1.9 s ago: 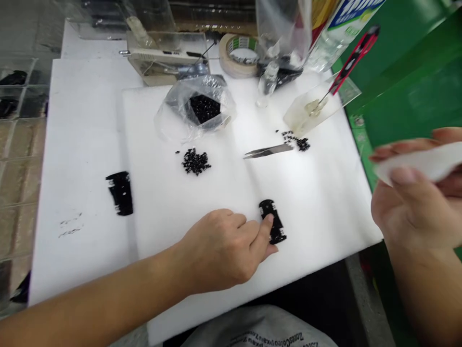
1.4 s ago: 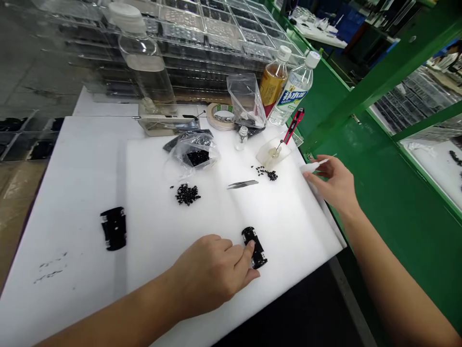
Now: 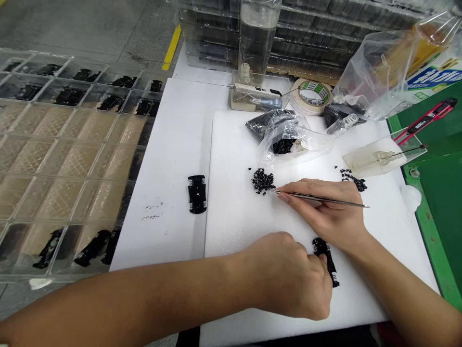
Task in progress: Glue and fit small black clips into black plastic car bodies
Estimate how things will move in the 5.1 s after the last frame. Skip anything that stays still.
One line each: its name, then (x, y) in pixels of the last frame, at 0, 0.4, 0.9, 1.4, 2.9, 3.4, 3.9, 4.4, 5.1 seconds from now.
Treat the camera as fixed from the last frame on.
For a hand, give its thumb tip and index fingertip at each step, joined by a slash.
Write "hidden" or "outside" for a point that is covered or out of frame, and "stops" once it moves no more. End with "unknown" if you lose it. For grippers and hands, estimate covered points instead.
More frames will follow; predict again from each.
metal tweezers: (320, 199) (322, 198) (317, 191) (314, 213) (382, 226) (396, 319) (399, 317) (427, 237) (412, 213)
small black clip: hidden (264, 194) (263, 194) (262, 198) (297, 204) (321, 244) (321, 244) hidden hidden
left hand: (327, 284)/(314, 265) (328, 282)/(312, 265) (324, 281)/(308, 270) (329, 279)/(313, 264) (319, 274)/(302, 274) (319, 277)/(316, 274) (318, 277)/(309, 286) (323, 285)/(319, 267) (312, 283)/(322, 263)
right hand: (285, 195)/(280, 194) (282, 197)/(280, 196) (278, 193)/(277, 191) (282, 207)/(270, 204) (321, 218)/(319, 209) (336, 270)/(344, 260) (333, 274)/(346, 259) (373, 229)/(372, 217) (379, 194)/(376, 188)

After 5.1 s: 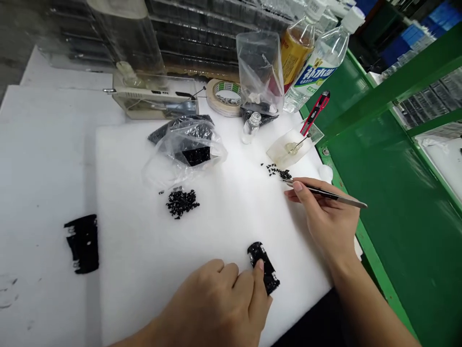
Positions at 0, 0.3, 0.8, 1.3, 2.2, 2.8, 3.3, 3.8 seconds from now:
metal tweezers: (326, 193) (315, 185) (305, 270) (318, 228) (308, 256) (311, 241) (333, 306) (325, 299)
small black clip: hidden (280, 174) (262, 214) (261, 216) (261, 217) (261, 215) (264, 250) (260, 246)
right hand: (295, 185)/(295, 179) (289, 179)/(287, 174) (282, 241)/(271, 228) (285, 222)/(282, 215) (277, 235)/(272, 226) (280, 228)/(274, 219) (285, 269)/(279, 260) (282, 267)/(278, 255)

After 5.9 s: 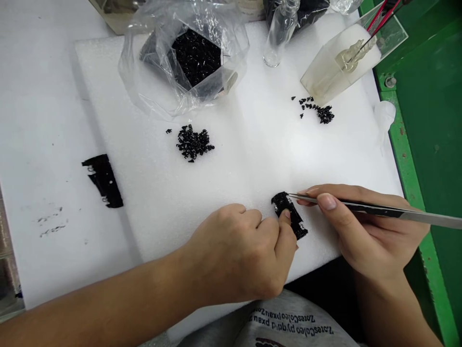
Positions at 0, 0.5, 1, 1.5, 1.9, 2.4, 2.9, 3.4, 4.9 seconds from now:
metal tweezers: (377, 210) (378, 205) (367, 201) (380, 206) (380, 206) (373, 206) (363, 249) (352, 260) (356, 249)
left hand: (286, 240)/(287, 220) (284, 238)/(285, 220) (285, 240)/(283, 222) (290, 242)/(286, 221) (285, 240)/(285, 220) (286, 240)/(286, 219) (282, 239)/(281, 227) (277, 238)/(274, 241) (283, 237)/(280, 228)
right hand: (316, 199)/(314, 190) (314, 196)/(310, 190) (308, 195)/(303, 186) (314, 197)/(310, 189) (316, 196)/(312, 191) (310, 197)/(305, 190) (300, 221)/(293, 211) (294, 227)/(288, 214) (298, 222)/(295, 206)

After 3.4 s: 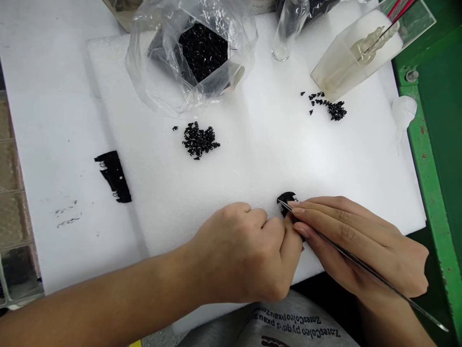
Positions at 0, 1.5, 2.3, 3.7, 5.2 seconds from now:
metal tweezers: (363, 266) (368, 255) (397, 198) (437, 219) (413, 231)
left hand: (282, 238)/(278, 241) (288, 238)/(285, 229) (290, 240)/(291, 219) (292, 240)/(294, 219) (296, 241)/(298, 219)
right hand: (300, 228)/(294, 214) (304, 223)/(302, 207) (343, 195)/(338, 181) (353, 195)/(358, 182) (344, 198)/(354, 185)

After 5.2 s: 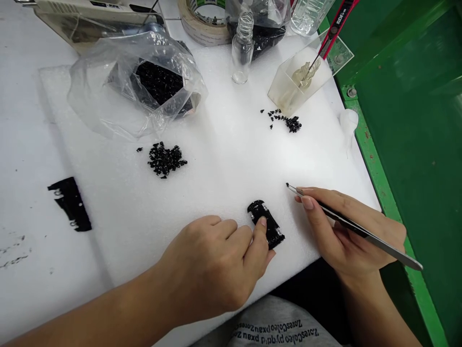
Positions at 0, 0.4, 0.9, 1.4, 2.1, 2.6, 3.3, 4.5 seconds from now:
metal tweezers: (354, 227) (360, 244) (327, 257) (325, 263) (324, 259) (332, 256) (327, 231) (341, 207)
small black clip: (287, 184) (282, 194) (260, 205) (259, 207) (261, 204) (260, 204) hidden hidden
left hand: (269, 249)/(268, 226) (267, 247)/(265, 227) (260, 243)/(262, 232) (261, 245)/(262, 230) (271, 243)/(261, 206) (273, 243)/(260, 205) (264, 248)/(264, 225) (269, 248)/(263, 225)
right hand: (305, 202)/(306, 191) (303, 212)/(301, 201) (279, 223)/(269, 215) (283, 226)/(275, 217) (277, 224)/(272, 216) (281, 223)/(278, 210) (284, 214)/(277, 201) (287, 196)/(280, 189)

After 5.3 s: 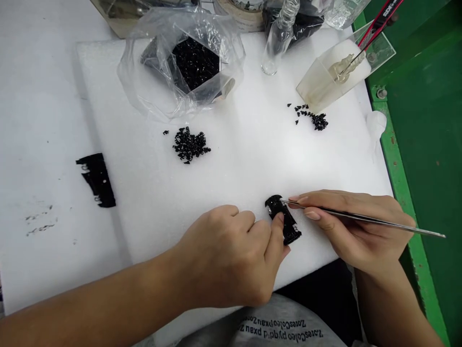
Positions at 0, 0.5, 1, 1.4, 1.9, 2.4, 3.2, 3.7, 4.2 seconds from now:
metal tweezers: (365, 218) (356, 209) (357, 211) (276, 131) stops
thin glue applicator needle: (360, 52) (360, 52) (360, 52) (360, 52) (380, 31) (346, 213) (368, 204) outside hidden
right hand: (304, 213)/(300, 202) (303, 203)/(299, 191) (300, 207)/(294, 195) (248, 151)/(252, 149) (387, 9)/(382, 39) (360, 221)/(368, 225) (394, 197)/(400, 197) unknown

